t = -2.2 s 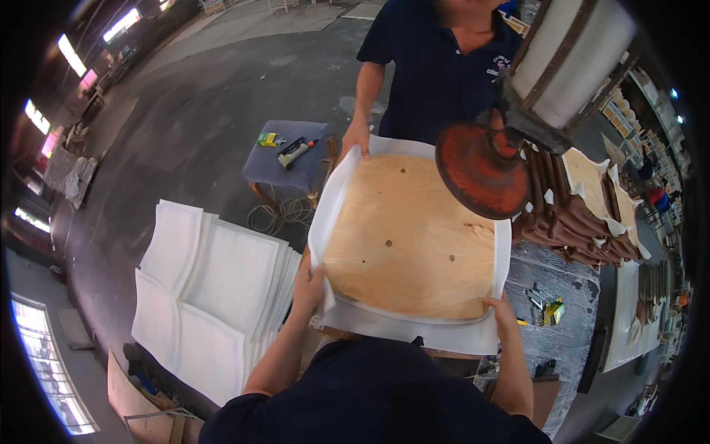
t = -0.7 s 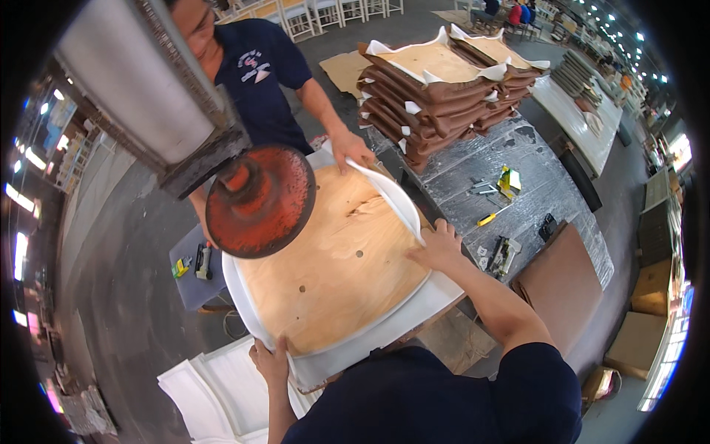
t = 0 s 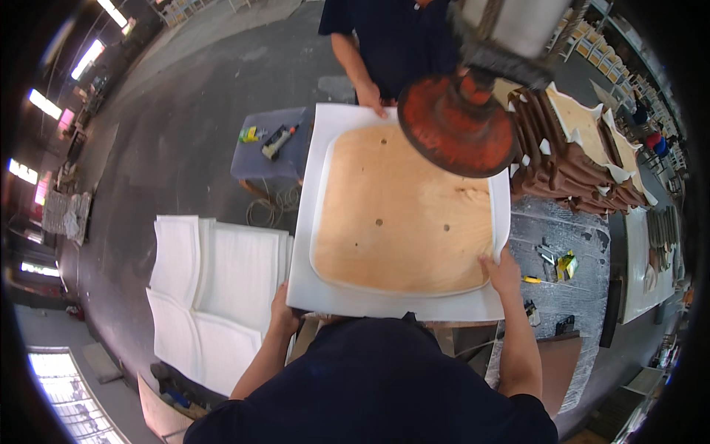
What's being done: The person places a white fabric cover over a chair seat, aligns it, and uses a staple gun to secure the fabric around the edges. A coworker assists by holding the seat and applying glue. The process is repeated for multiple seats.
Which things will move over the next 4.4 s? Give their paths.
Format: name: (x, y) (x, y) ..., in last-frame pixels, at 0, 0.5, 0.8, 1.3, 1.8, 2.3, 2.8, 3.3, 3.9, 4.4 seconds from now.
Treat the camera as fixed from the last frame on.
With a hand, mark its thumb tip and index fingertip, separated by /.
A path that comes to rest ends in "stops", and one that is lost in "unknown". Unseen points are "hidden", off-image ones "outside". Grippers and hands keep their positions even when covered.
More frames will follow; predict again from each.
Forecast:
left hand: (288, 279)/(298, 277) (356, 309)/(356, 297) (297, 280)/(312, 275) (308, 225)/(310, 231) (309, 222)/(308, 232) (308, 224)/(308, 233) (307, 221)/(307, 225) (308, 213)/(307, 220) (309, 209)/(309, 218) (320, 213)/(314, 225)
right hand: (478, 256)/(496, 252) (482, 254)/(498, 244) (480, 255)/(495, 246) (502, 230)/(498, 232) (491, 228)/(492, 240) (497, 225)/(496, 235) (496, 228)/(499, 239) (496, 230)/(498, 241) (491, 230)/(495, 244) (487, 234)/(492, 244)

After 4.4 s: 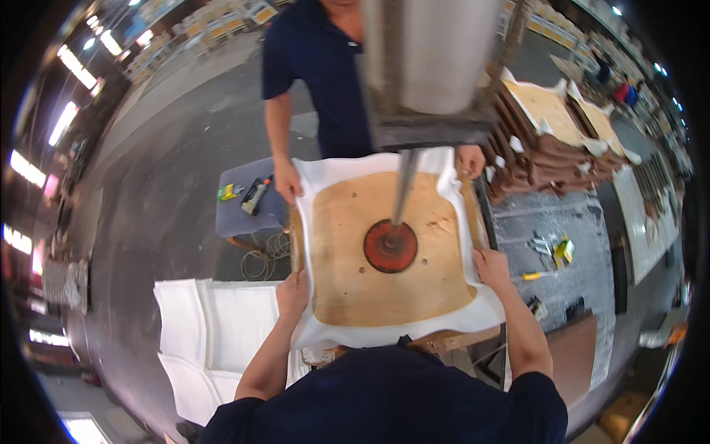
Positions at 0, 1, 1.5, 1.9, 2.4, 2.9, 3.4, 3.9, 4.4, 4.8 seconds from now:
left hand: (302, 267)/(299, 278) (348, 274)/(344, 251) (349, 282)/(346, 267) (309, 261)/(302, 241) (325, 354)/(333, 359) (345, 323)/(360, 340) (329, 324)/(347, 343) (317, 313)/(329, 323) (410, 342)/(409, 324) (408, 344)/(409, 335)
right hand: (470, 249)/(477, 257) (437, 260)/(450, 240) (427, 260)/(439, 240) (459, 277)/(459, 263) (460, 330)/(452, 335) (439, 308)/(425, 329) (445, 315)/(436, 337) (459, 306)/(449, 318) (519, 325)/(519, 326) (525, 309)/(526, 312)

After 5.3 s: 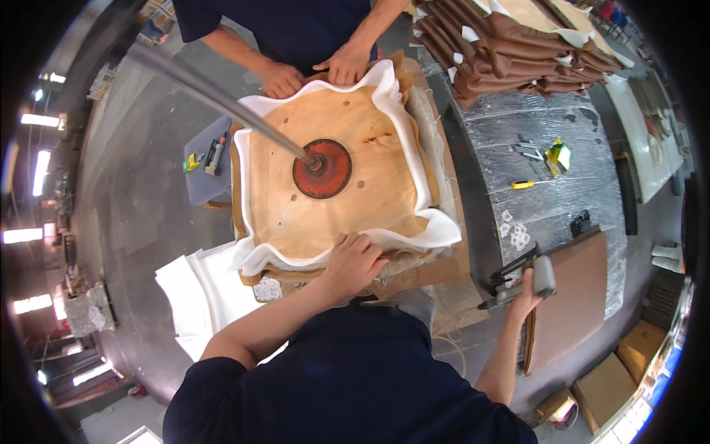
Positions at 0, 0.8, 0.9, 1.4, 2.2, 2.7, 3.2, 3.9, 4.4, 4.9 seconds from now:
grey pneumatic staple gun: (526, 277) (445, 289) (443, 282) (423, 233) (416, 227) (414, 228) (408, 255) (408, 251) (396, 262) (339, 266)
left hand: (383, 262)/(376, 256) (392, 240)/(384, 238) (393, 235)/(384, 234) (399, 224)/(393, 224) (392, 228)/(387, 224) (392, 227)/(388, 224) (327, 279)/(322, 270) (330, 263)/(322, 259) (326, 246)/(318, 247) (329, 245)/(325, 247)
right hand: (525, 268)/(526, 270) (423, 302)/(441, 278) (421, 294)/(436, 275) (406, 242)/(417, 240) (401, 234)/(414, 238) (398, 231)/(413, 241) (388, 260)/(399, 261) (385, 256)/(404, 248) (375, 267)/(389, 265) (324, 269)/(336, 275)

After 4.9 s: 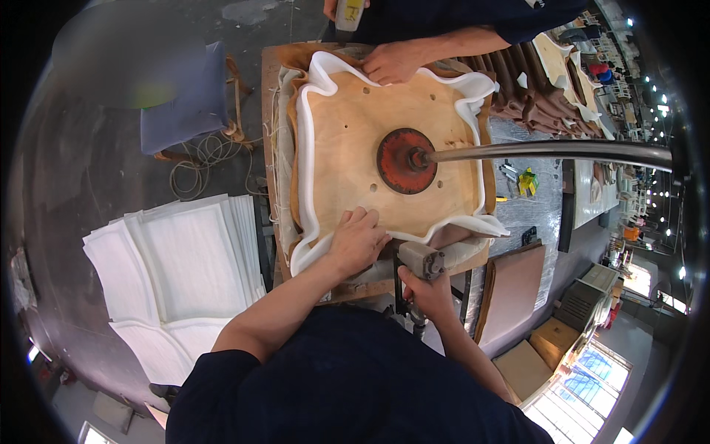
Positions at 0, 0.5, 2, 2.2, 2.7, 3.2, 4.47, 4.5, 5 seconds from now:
grey pneumatic staple gun: (417, 265) (409, 262) (462, 237) (460, 238) (464, 238) (454, 240) (445, 248) (446, 248) (448, 256)
left hand: (389, 240)/(380, 240) (388, 239)/(380, 240) (438, 234)/(433, 228) (438, 235)/(433, 228) (432, 236)/(425, 230) (430, 239)/(424, 232) (419, 245)/(415, 236) (420, 242)/(417, 233) (417, 247)/(410, 236)
right hand: (400, 268)/(403, 273) (391, 266)/(397, 273) (450, 245)/(457, 246) (448, 244)/(458, 241) (451, 246)/(456, 238) (442, 246)/(450, 234) (430, 258)/(436, 249) (431, 255)/(437, 246) (434, 262)/(440, 244)

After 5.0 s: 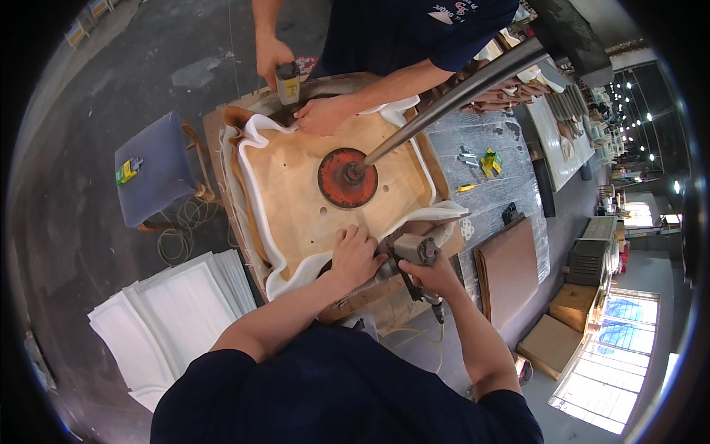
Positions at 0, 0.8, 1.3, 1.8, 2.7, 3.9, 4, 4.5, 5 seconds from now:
grey pneumatic staple gun: (414, 254) (408, 247) (400, 253) (399, 259) (391, 261) (385, 267) (382, 266) (398, 266) (404, 260)
left hand: (383, 254)/(373, 246) (379, 253)/(369, 248) (374, 254)/(367, 248) (372, 253)/(365, 249) (366, 250)/(361, 248) (359, 262)/(349, 221) (357, 262)/(349, 222) (351, 256)/(349, 228) (358, 312)/(365, 287)
right hand: (400, 264)/(403, 245) (394, 257)/(398, 251) (387, 261)/(394, 254) (384, 267)/(389, 262) (375, 267)/(381, 256) (369, 274)/(375, 273) (367, 273)/(374, 273) (379, 270)/(384, 267) (387, 263)/(395, 253)

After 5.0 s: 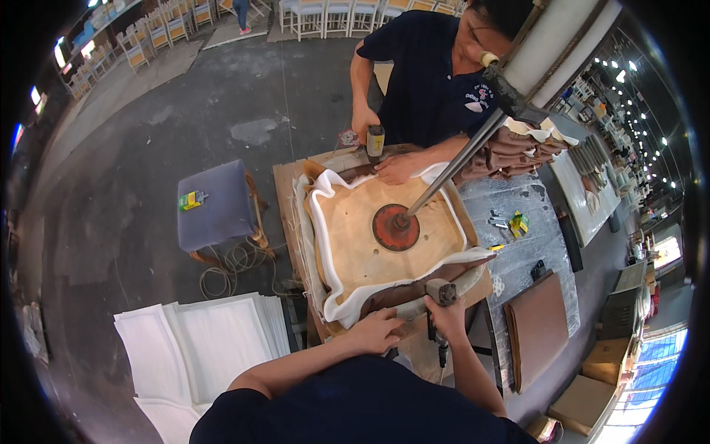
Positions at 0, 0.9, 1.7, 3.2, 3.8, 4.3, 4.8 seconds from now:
left hand: (398, 340)/(405, 320) (389, 336)/(395, 323) (387, 316)/(387, 307) (384, 309)/(383, 307) (387, 308)/(384, 306) (386, 308)/(383, 305) (361, 297)/(361, 297)

